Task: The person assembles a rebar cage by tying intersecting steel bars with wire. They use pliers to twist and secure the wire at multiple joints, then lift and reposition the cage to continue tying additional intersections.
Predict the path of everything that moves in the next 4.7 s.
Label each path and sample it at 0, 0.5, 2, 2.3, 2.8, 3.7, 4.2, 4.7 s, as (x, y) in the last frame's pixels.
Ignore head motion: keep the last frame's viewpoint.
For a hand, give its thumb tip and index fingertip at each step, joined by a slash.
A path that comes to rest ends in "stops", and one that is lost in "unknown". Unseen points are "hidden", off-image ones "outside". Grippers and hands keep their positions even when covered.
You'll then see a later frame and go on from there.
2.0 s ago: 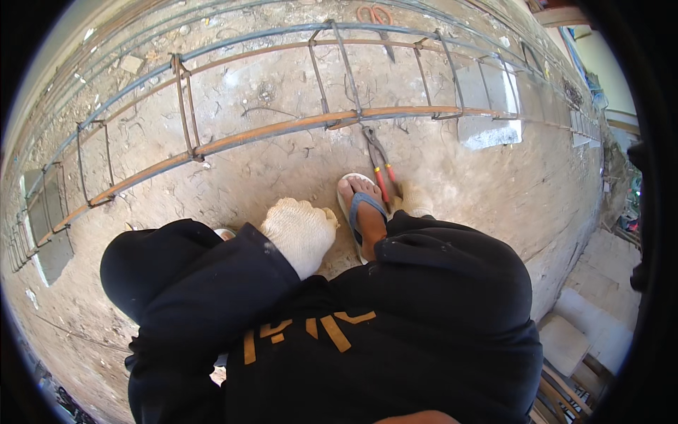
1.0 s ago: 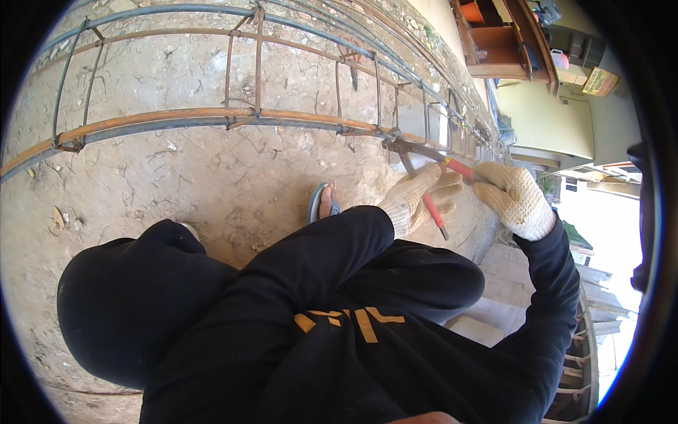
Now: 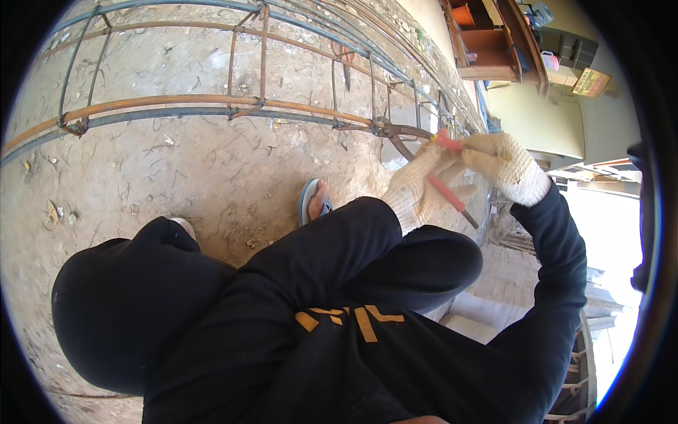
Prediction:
red-handled pliers: (420, 152) (414, 153) (376, 166) (379, 160) (398, 162) (408, 165) (404, 177) (410, 185)
left hand: (433, 148)/(440, 136) (430, 145)/(442, 142) (397, 177)/(381, 172) (396, 167)/(390, 171) (422, 149)/(419, 156) (435, 151)/(420, 149) (418, 151)/(423, 164) (413, 158)/(414, 160)
right hand: (466, 158)/(460, 154) (458, 184)/(454, 179) (355, 229)/(357, 217) (369, 231)/(370, 215) (440, 224)/(414, 218) (430, 215)/(428, 210) (436, 220)/(399, 240) (402, 241)/(424, 222)

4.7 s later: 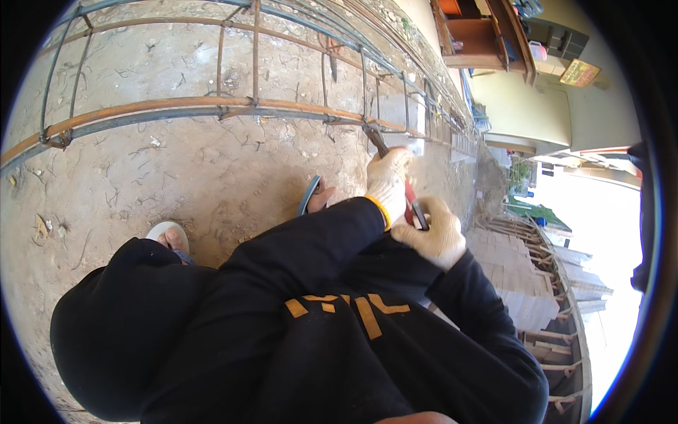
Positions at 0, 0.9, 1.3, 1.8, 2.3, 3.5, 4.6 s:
red-handled pliers: (400, 178) (346, 193) (297, 181) stops
thin tie wire piece: hidden hidden hidden hidden hidden (295, 205) (299, 220)
left hand: (404, 151)/(404, 153) (312, 146)/(321, 155) (259, 109)/(244, 115) (251, 112)/(238, 111) (257, 111)/(245, 101) (270, 185)/(264, 180) (295, 231)/(297, 227)
right hand: (394, 234)/(415, 214) (377, 211)/(382, 233) (339, 230)/(343, 243) (384, 208)/(384, 204) (290, 128)/(291, 114) (339, 198)/(336, 193) (336, 207)/(332, 205)

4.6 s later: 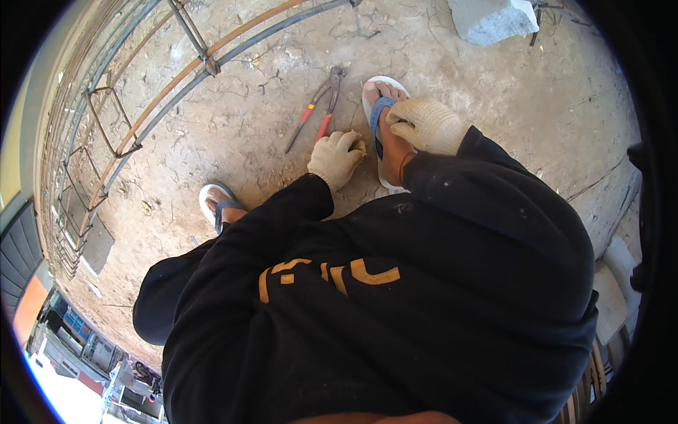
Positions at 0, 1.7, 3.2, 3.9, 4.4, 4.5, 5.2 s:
thin tie wire piece: (358, 146) (378, 79) outside outside (366, 26) (368, 39) (352, 4)
left hand: (359, 159)/(360, 154) (380, 98)/(386, 100) (327, 40)/(317, 19) (347, 5)/(347, 0) (282, 11)/outside outside outside
right hand: (394, 127)/(397, 123) (400, 57)/(383, 52) outside outside (432, 37)/(427, 22) (406, 66)/(406, 55) (353, 36)/(353, 29)

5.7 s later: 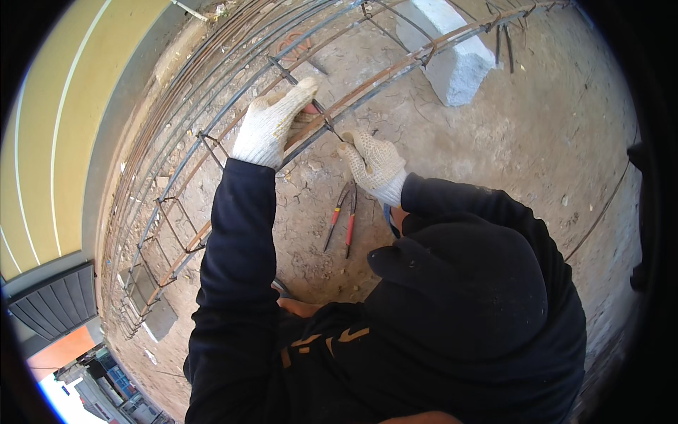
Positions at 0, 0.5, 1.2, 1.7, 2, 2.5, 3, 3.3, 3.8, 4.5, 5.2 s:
thin tie wire piece: (332, 127) (332, 129) (329, 108) (333, 97) (335, 101) (332, 114) (331, 122) (332, 123) (330, 117) (322, 124) (331, 122)
left hand: (306, 92)/(312, 108) (328, 94)/(319, 106) (325, 91)/(324, 103) (334, 101)/(322, 116) (329, 102)/(322, 113) (327, 108)/(318, 120) (330, 110)/(320, 125) (332, 109)/(320, 126) (316, 143)/(318, 117) (363, 171)/(369, 148) (362, 167)/(376, 142)
right hand: (343, 151)/(344, 138) (343, 151)/(344, 138) (336, 90)/(348, 78) (322, 48)/(334, 42) (342, 115)/(353, 105) (349, 129)/(334, 114) (342, 140)/(330, 120) (349, 142)/(346, 129) (349, 130)/(350, 123) (368, 98)/(327, 74) (374, 123)/(337, 100)

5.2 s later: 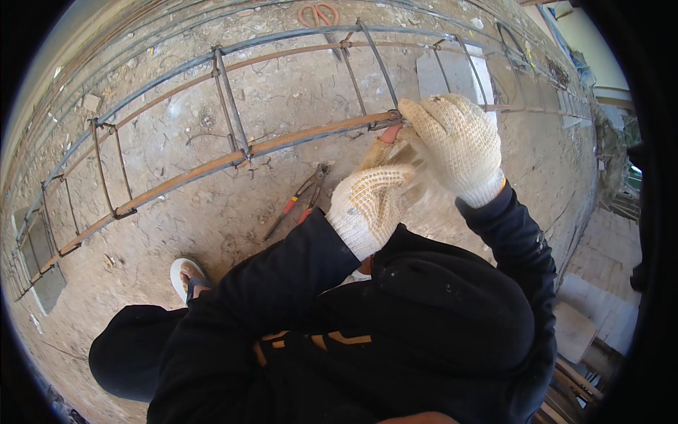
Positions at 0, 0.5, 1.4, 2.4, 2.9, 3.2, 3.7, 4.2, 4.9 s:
thin tie wire piece: (396, 120) (405, 126) (397, 115) (373, 117) (386, 115) (396, 114) (398, 112) (388, 115) (369, 121)
thin tie wire piece: (209, 135) (209, 135) (209, 135) (209, 135) (209, 135) (209, 135) (209, 135) (232, 115) (293, 168)
left hand: (392, 174)/(402, 154) (378, 169)/(381, 147) (382, 121)/(396, 104) (359, 115)/(334, 105) (376, 230)/(374, 216) (352, 267)/(347, 256) (230, 154)/(222, 158) (232, 144)/(236, 145) (305, 176)/(298, 181)
right hand: (420, 139)/(405, 102) (409, 163)/(417, 142) (387, 134)/(389, 114) (380, 123)/(376, 121) (412, 120)/(417, 99) (407, 109)/(402, 92) (415, 120)/(396, 102) (421, 71)/(418, 63) (390, 121)/(369, 99)

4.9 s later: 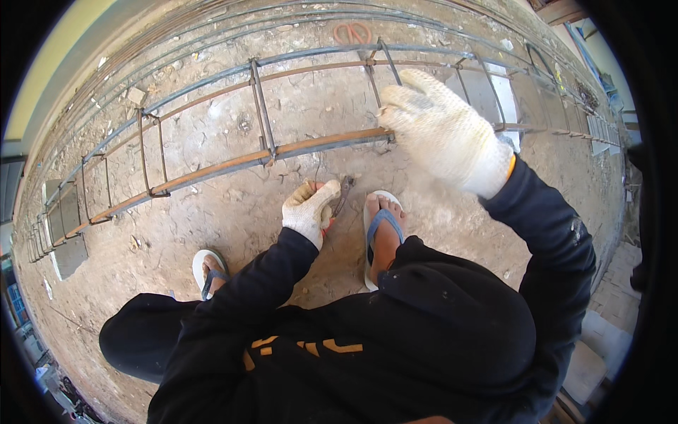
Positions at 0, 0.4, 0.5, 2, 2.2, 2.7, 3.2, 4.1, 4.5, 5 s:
thin tie wire piece: (387, 132) (409, 134) (413, 132) (413, 132) (413, 132) (413, 132) (413, 132) hidden hidden hidden
thin tie wire piece: (317, 173) (327, 172) (325, 172) (403, 187) (399, 191) (396, 126) (399, 117) (411, 120) (420, 139) (428, 147)
left hand: (330, 184)/(324, 188) (325, 188)/(336, 192) (321, 188)/(333, 193) (372, 219)/(372, 204) (381, 212)/(385, 208) (396, 144)/(401, 152) (399, 143)/(400, 150) (408, 141)/(411, 152) (410, 139)/(416, 157) (412, 142)/(396, 157)
right hand: (407, 134)/(388, 112) (421, 148)/(418, 133) (434, 171)/(430, 156) (422, 185)/(421, 169) (412, 176)/(410, 159) (406, 98)/(406, 72) (398, 86)/(397, 68) (423, 118)/(417, 86) (433, 176)/(422, 149) (457, 153)/(468, 123)

